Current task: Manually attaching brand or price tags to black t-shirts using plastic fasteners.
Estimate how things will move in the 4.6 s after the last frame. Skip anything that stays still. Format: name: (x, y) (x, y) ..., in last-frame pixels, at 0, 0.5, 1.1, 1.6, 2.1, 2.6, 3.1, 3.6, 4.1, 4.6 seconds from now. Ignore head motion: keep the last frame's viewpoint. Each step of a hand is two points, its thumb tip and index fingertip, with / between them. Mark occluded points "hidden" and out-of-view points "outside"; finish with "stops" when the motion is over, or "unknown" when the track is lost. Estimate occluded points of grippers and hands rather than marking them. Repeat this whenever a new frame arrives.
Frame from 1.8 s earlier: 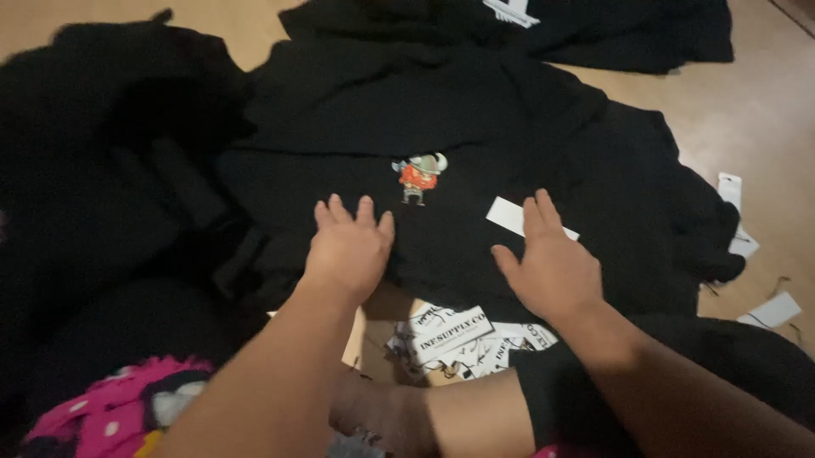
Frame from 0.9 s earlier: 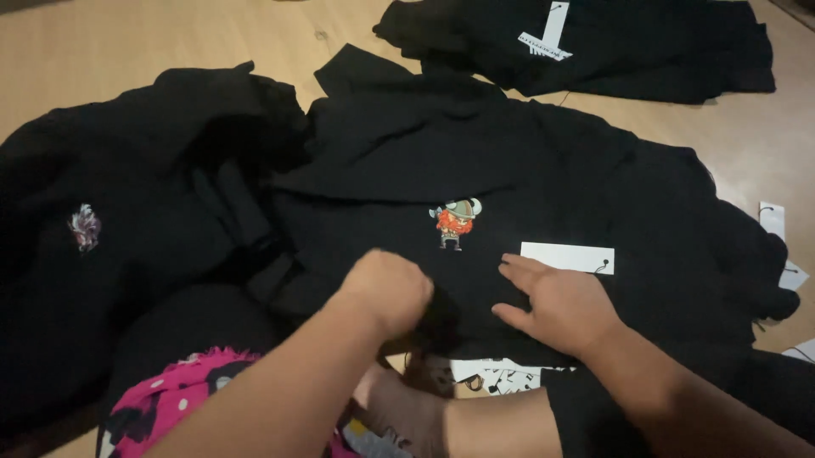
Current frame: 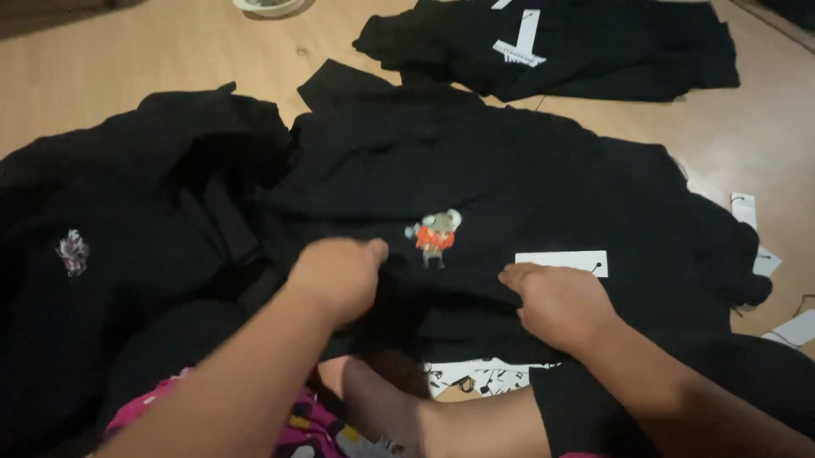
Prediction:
black t-shirt with Viking graphic: (481, 232) (471, 242) (463, 288) (467, 287) (456, 296) (450, 296) (460, 293) (460, 298) (460, 305) (452, 290)
white brand tag with black string: (562, 263) (613, 262) (565, 296) (544, 304) (521, 258) (516, 267) (526, 257) (515, 269) (522, 257) (542, 309)
left hand: (374, 257)/(367, 269) (435, 306)/(385, 297) (443, 253)/(444, 248) (406, 240)/(412, 243) (410, 313)/(405, 297) (378, 322)/(377, 298) (421, 269)/(421, 270) (451, 321)/(401, 310) (443, 292)/(457, 286) (373, 230)/(372, 213)
right hand: (522, 309)/(508, 277) (538, 296)/(539, 304) (510, 211)/(501, 212) (467, 222)/(457, 218) (485, 276)/(473, 273) (490, 288)/(477, 287) (504, 277)/(488, 272) (504, 293)/(490, 281) (481, 281)/(450, 232) (514, 217)/(501, 204)

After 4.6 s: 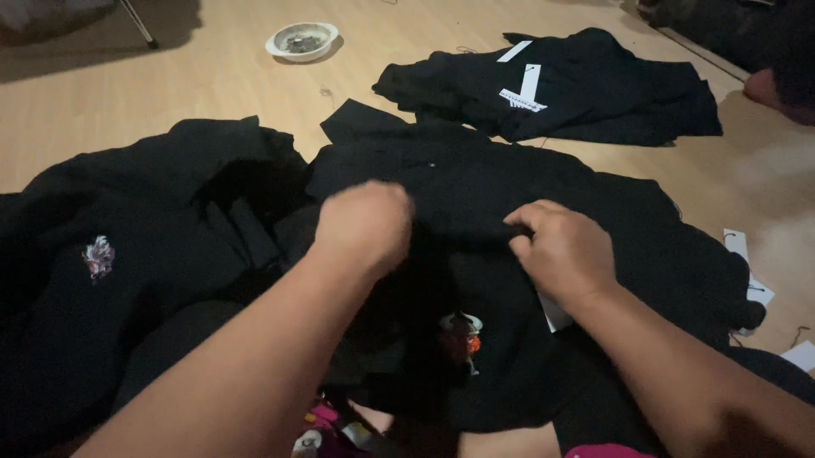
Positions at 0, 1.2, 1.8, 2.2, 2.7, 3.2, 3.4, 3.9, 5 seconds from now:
white brand tag with black string: (551, 308) (553, 286) hidden hidden hidden (510, 274) (507, 279) (501, 293) (524, 313)
left hand: (391, 242)/(390, 227) (469, 231)/(424, 197) (465, 243)/(442, 207) (472, 233)/(466, 235) (464, 209)/(466, 225) (445, 237)/(439, 231) (458, 250)/(437, 238) (477, 264)/(432, 212) (482, 251)/(445, 199)
right hand: (523, 234)/(510, 222) (548, 218)/(538, 207) (488, 244)/(477, 230) (495, 242)/(481, 232) (468, 258)/(468, 240) (481, 256)/(471, 249) (496, 257)/(469, 245) (497, 262)/(482, 242) (496, 248)/(479, 244)

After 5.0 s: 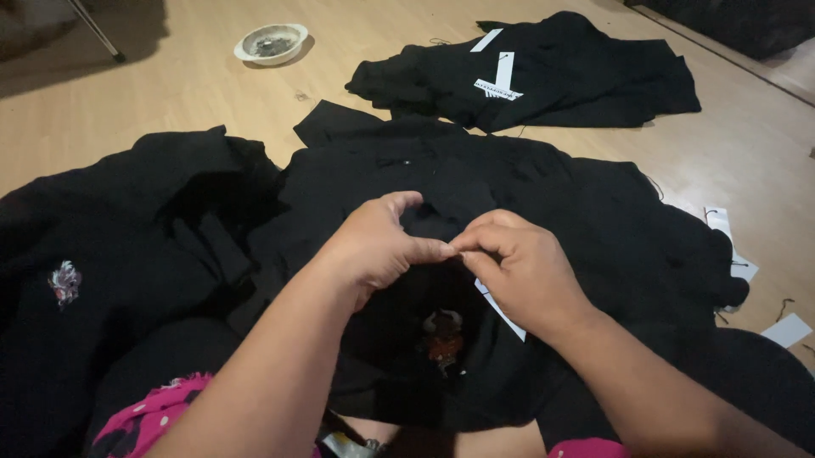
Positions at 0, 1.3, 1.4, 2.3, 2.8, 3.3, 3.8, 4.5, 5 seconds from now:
left hand: (452, 252)/(415, 200) (448, 257)/(416, 200) (450, 259)/(416, 200) (445, 258)/(408, 209) (450, 254)/(445, 241) (439, 244)/(439, 247) (432, 242)/(435, 252) (447, 240)/(455, 245) (439, 236)/(437, 248)
right hand: (469, 247)/(450, 244) (463, 248)/(449, 248) (457, 246)/(445, 252) (447, 255)/(433, 247) (461, 239)/(446, 243) (454, 247)/(445, 237) (454, 252)/(446, 251) stops

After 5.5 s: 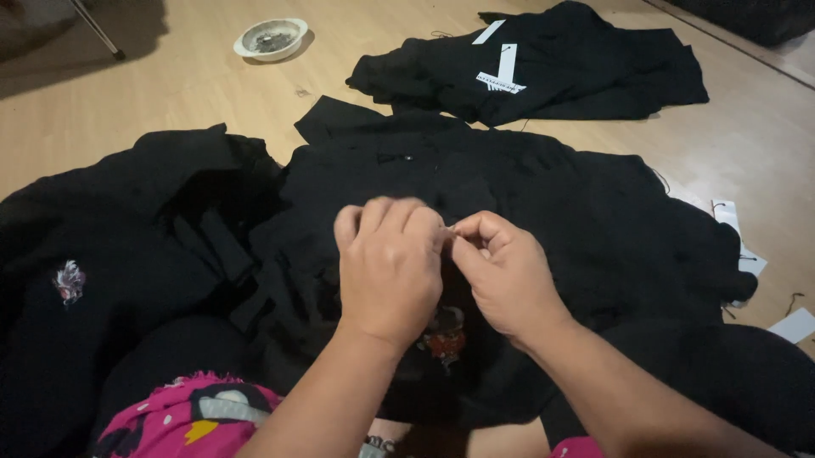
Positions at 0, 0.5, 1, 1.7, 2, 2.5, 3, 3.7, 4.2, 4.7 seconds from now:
white brand tag with black string: hidden (514, 323) (545, 301) (595, 264) (503, 248) (465, 281) (481, 264) (485, 273) stops
left hand: (442, 225)/(432, 239) (401, 190)/(420, 207) (421, 203)/(436, 208) (465, 191)/(470, 179) (492, 213)/(483, 197) (505, 232)/(480, 184) (493, 224)/(494, 234) (501, 200)/(510, 214) (495, 200)/(504, 213) (493, 208)/(499, 218)
right hand: (458, 241)/(445, 240) (472, 258)/(463, 251) (538, 230)/(533, 238) (554, 214)/(540, 211) (517, 222)/(502, 215) (497, 253)/(478, 247) (496, 228)/(487, 228) (509, 199)/(503, 189) (507, 201)/(503, 190) (501, 207)/(499, 202)

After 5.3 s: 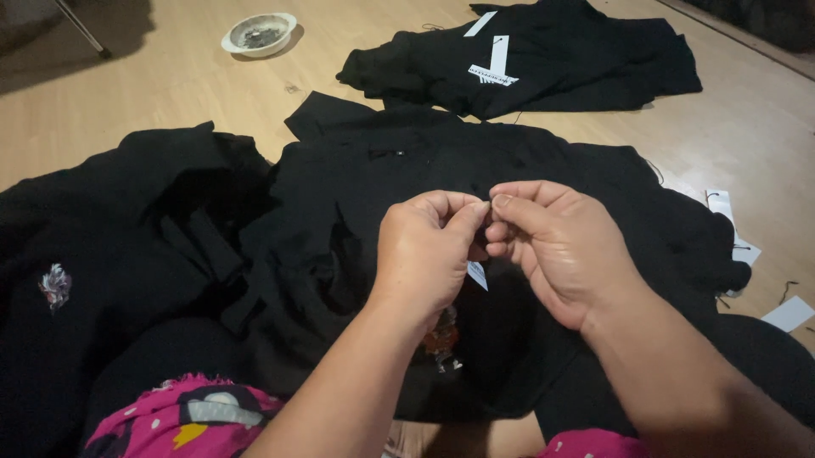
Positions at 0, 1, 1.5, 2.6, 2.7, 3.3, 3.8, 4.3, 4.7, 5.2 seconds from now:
right hand: (494, 200)/(489, 195) (494, 198)/(494, 195) (497, 200)/(493, 196) (492, 201)/(490, 199) (496, 198)/(494, 193) (495, 205)/(491, 198) (495, 206)/(495, 200) (491, 207)/(483, 201) (484, 208)/(480, 206) (491, 218)/(489, 210)

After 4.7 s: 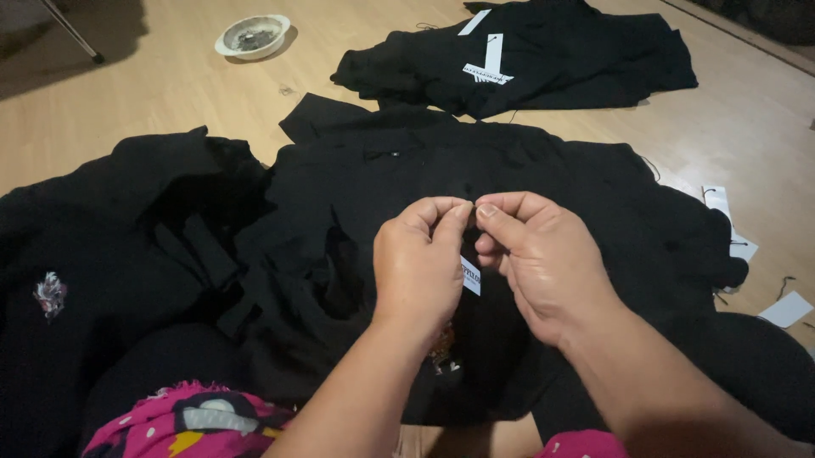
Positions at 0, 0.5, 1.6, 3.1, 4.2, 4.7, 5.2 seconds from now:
left hand: (463, 208)/(475, 211) (481, 217)/(479, 218) (482, 227)/(482, 217) (471, 244)/(476, 237) (447, 232)/(456, 244) (444, 232)/(448, 247) (449, 229)/(443, 244)
right hand: (478, 209)/(474, 207) (485, 219)/(483, 211) (481, 223)/(486, 204) (469, 243)/(474, 229) (454, 237)/(453, 227) (455, 240)/(457, 232) (460, 228)/(459, 222)

